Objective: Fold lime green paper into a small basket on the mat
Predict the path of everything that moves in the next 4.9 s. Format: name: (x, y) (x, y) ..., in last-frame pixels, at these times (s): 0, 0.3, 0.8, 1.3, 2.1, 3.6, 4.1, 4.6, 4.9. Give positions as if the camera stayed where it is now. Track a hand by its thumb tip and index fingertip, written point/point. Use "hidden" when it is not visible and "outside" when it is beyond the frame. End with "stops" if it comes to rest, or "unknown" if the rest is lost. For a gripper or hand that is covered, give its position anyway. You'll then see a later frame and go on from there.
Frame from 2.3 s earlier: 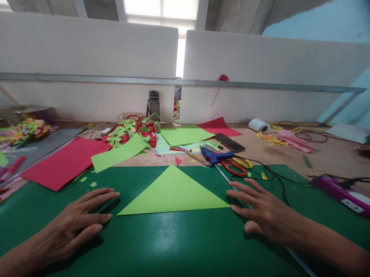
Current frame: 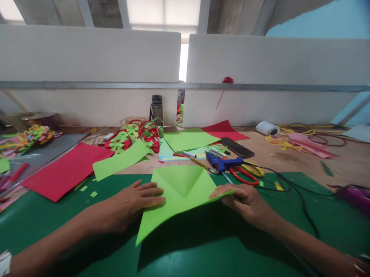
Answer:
creased lime green paper sheet: (182, 197) (184, 210) (185, 209) (187, 208) (185, 200) (185, 211) (182, 212) stops
left hand: (145, 209)/(170, 202) (165, 238)/(177, 222) (158, 215)/(163, 216) (159, 203)/(152, 219) (157, 210)/(158, 208) (191, 241)/(185, 203) (207, 269)/(208, 225) (195, 263)/(192, 216) (159, 255)/(161, 211)
right hand: (220, 198)/(214, 201) (221, 199)/(216, 205) (225, 225)/(228, 238) (232, 243)/(208, 217) (215, 206)/(206, 200) (196, 196)/(194, 193) (195, 190)/(196, 190) (197, 195)/(200, 194) (197, 193)/(200, 195)

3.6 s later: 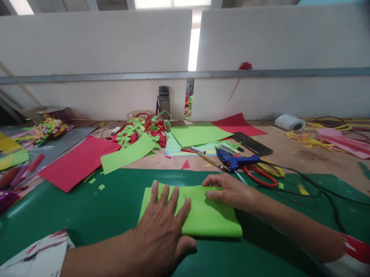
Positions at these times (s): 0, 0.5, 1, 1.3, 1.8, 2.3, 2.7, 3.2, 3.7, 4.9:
creased lime green paper sheet: (192, 211) (189, 212) (189, 211) (187, 211) (193, 212) (194, 213) (194, 214) (195, 210) (196, 210) (187, 203)
left hand: (199, 244)/(193, 203) outside/(219, 229) (204, 270)/(200, 217) (165, 257)/(167, 210) (199, 245)/(195, 208) (194, 246)/(191, 206) (194, 246)/(191, 206) (190, 238)/(193, 203) (190, 244)/(194, 208) (149, 215)/(152, 206)
right hand: (206, 196)/(203, 193) (204, 190)/(205, 189) (207, 195)/(209, 194) (206, 193)/(210, 195) (203, 189)/(210, 197) (200, 191)/(212, 199) (199, 191)/(208, 199) (202, 190)/(210, 196) (195, 193)/(210, 199) (197, 186)/(210, 195)

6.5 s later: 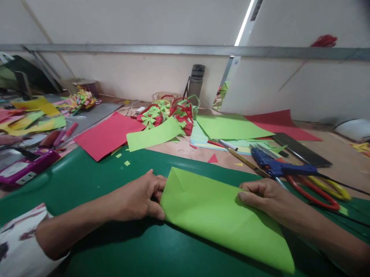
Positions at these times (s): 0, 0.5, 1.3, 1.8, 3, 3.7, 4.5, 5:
left hand: (162, 221)/(173, 212) (165, 175)/(163, 153) (188, 184)/(191, 199) (171, 171)/(170, 161) (218, 239)/(212, 192) (223, 241)/(212, 192) (224, 236)/(210, 191) (220, 235)/(211, 193)
right hand: (232, 195)/(254, 207) (229, 193)/(251, 205) (232, 192)/(254, 207) (231, 194)/(255, 207) (225, 190)/(249, 204) (228, 189)/(248, 205) (228, 189)/(248, 203) (232, 193)/(249, 206)

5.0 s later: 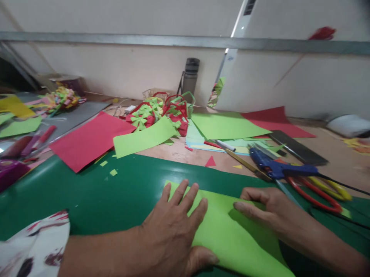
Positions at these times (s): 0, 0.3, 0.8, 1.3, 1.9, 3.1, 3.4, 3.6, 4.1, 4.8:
creased lime green paper sheet: (220, 229) (220, 232) (219, 232) (219, 233) (220, 233) (219, 233) (221, 229) (222, 230) (224, 234) (220, 236)
left hand: (223, 261)/(210, 204) (220, 261)/(209, 206) (213, 264)/(207, 209) (210, 266)/(205, 209) (211, 260)/(206, 209) outside/(215, 212) (224, 272)/(215, 212) (237, 276)/(221, 214) outside/(247, 251) (231, 255)/(232, 249)
right hand: (234, 203)/(253, 217) (246, 211)/(265, 225) (252, 217)/(268, 235) (265, 220)/(282, 231) (263, 214)/(286, 234) (257, 209)/(261, 209) (248, 222)/(229, 208) (250, 220)/(229, 208) (251, 222)/(230, 208) (251, 220)/(227, 204)

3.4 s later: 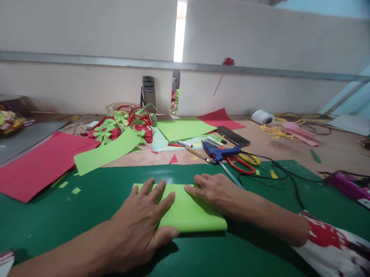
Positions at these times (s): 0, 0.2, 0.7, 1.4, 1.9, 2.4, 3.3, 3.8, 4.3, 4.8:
creased lime green paper sheet: (180, 208) (181, 208) (181, 209) (179, 213) (181, 211) (181, 209) (171, 188) (164, 182) stops
left hand: (178, 235)/(176, 196) (184, 231)/(179, 195) outside/(192, 213) (179, 218)/(186, 217) outside/(191, 216) (177, 254)/(188, 211) (171, 215)/(174, 184) (177, 233)/(187, 193) (157, 241)/(170, 200) (105, 241)/(125, 210)
right hand: (200, 196)/(187, 190) (201, 194)/(187, 190) (203, 196)/(188, 190) (202, 194)/(185, 188) (215, 200)/(201, 189) outside/(177, 229) (213, 238)/(202, 196) (193, 238)/(182, 192) (197, 231)/(182, 191) (198, 228)/(184, 194)

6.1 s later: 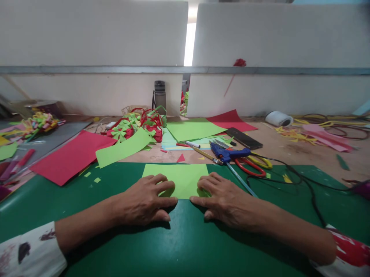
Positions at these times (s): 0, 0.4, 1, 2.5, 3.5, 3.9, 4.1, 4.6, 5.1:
creased lime green paper sheet: (177, 181) (177, 181) (177, 181) (177, 171) (178, 174) (174, 183) stops
left hand: (175, 226)/(178, 205) (147, 214)/(154, 202) (126, 206)/(138, 203) (189, 192)/(205, 163) (152, 169)/(152, 169) (159, 195)/(164, 189) (172, 232)/(178, 208) (172, 228)/(179, 208) (140, 211)/(149, 207)
right hand: (202, 216)/(193, 204) (218, 214)/(208, 205) (230, 215)/(220, 207) (213, 187)/(204, 179) (217, 201)/(210, 175) (202, 216)/(192, 203) (198, 223)/(186, 208) (195, 227)/(182, 208) (219, 222)/(210, 211)

